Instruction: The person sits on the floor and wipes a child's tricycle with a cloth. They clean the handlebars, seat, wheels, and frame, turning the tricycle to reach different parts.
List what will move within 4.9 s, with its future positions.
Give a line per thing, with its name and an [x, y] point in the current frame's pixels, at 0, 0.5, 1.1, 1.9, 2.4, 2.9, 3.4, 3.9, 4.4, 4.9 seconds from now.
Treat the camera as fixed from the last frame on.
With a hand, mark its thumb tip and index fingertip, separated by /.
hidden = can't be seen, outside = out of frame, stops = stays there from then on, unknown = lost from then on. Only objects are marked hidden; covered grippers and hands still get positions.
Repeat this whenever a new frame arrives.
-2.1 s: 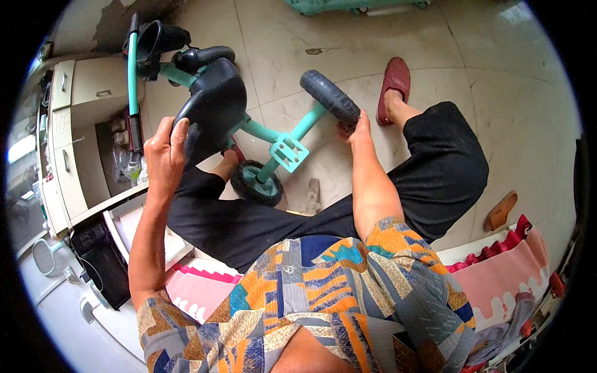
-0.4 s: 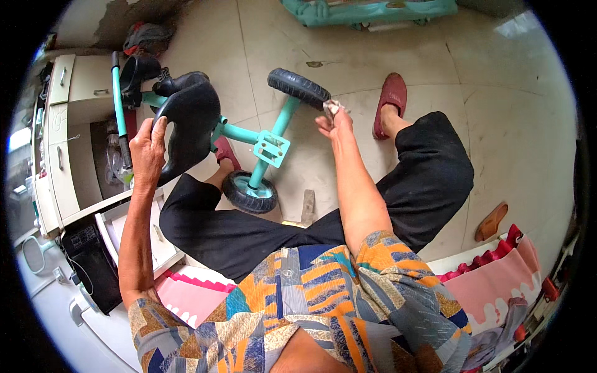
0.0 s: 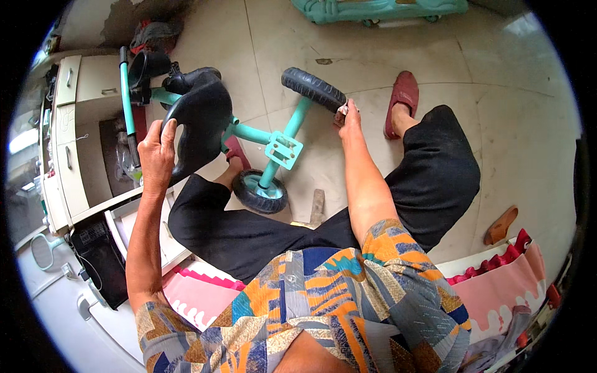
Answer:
teal tricycle with black seat: [234, 129] [231, 125] [229, 127] [220, 133] [212, 143] [204, 148] [210, 143] [214, 139] [213, 143] [224, 144]
small whitish cloth: [342, 112] [343, 114] [332, 96] [298, 118] [282, 163] [262, 201] [250, 195] [266, 151] [302, 114] [328, 108]
left hand: [172, 121]/[173, 128] [173, 124]/[173, 130] [171, 119]/[171, 127] [163, 133]/[166, 134] [162, 128]/[162, 137] [164, 129]/[163, 136] [164, 131]/[163, 132] [173, 131]/[166, 135] [177, 133]/[169, 138] [188, 146]/[176, 147]
right hand: [351, 99]/[342, 108] [349, 96]/[335, 104] [333, 84]/[332, 89] [299, 124]/[297, 115] [286, 162]/[283, 160] [276, 216]/[276, 214] [264, 213]/[260, 210] [273, 158]/[268, 153] [307, 121]/[301, 113] [341, 116]/[333, 103]

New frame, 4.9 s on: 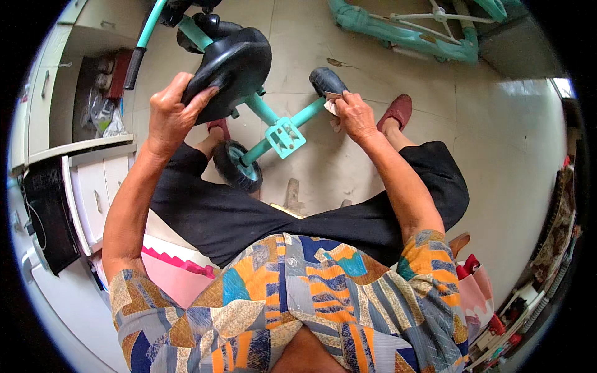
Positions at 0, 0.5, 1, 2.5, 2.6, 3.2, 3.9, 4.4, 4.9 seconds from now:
teal tricycle with black seat: [253, 101] [256, 107] [259, 123] [223, 102] [222, 105] [221, 118] [222, 126] [220, 122] [219, 120]
small whitish cloth: [332, 104] [326, 101] [329, 128] [281, 125] [278, 128] [276, 139] [294, 134] [291, 143] [300, 156]
left hand: [214, 90]/[198, 87] [211, 113]/[200, 103] [207, 133]/[199, 122] [188, 94]/[165, 94] [186, 95]/[162, 96] [282, 172]/[255, 147] [293, 176]/[271, 157] [292, 177]/[275, 154] [286, 167]/[274, 143]
right hand: [341, 115]/[339, 101] [338, 118]/[325, 101] [329, 113]/[332, 116] [285, 123]/[284, 120] [282, 128]/[281, 125] [274, 131]/[280, 125] [296, 119]/[303, 123] [285, 144]/[294, 143] [295, 158]/[296, 156]

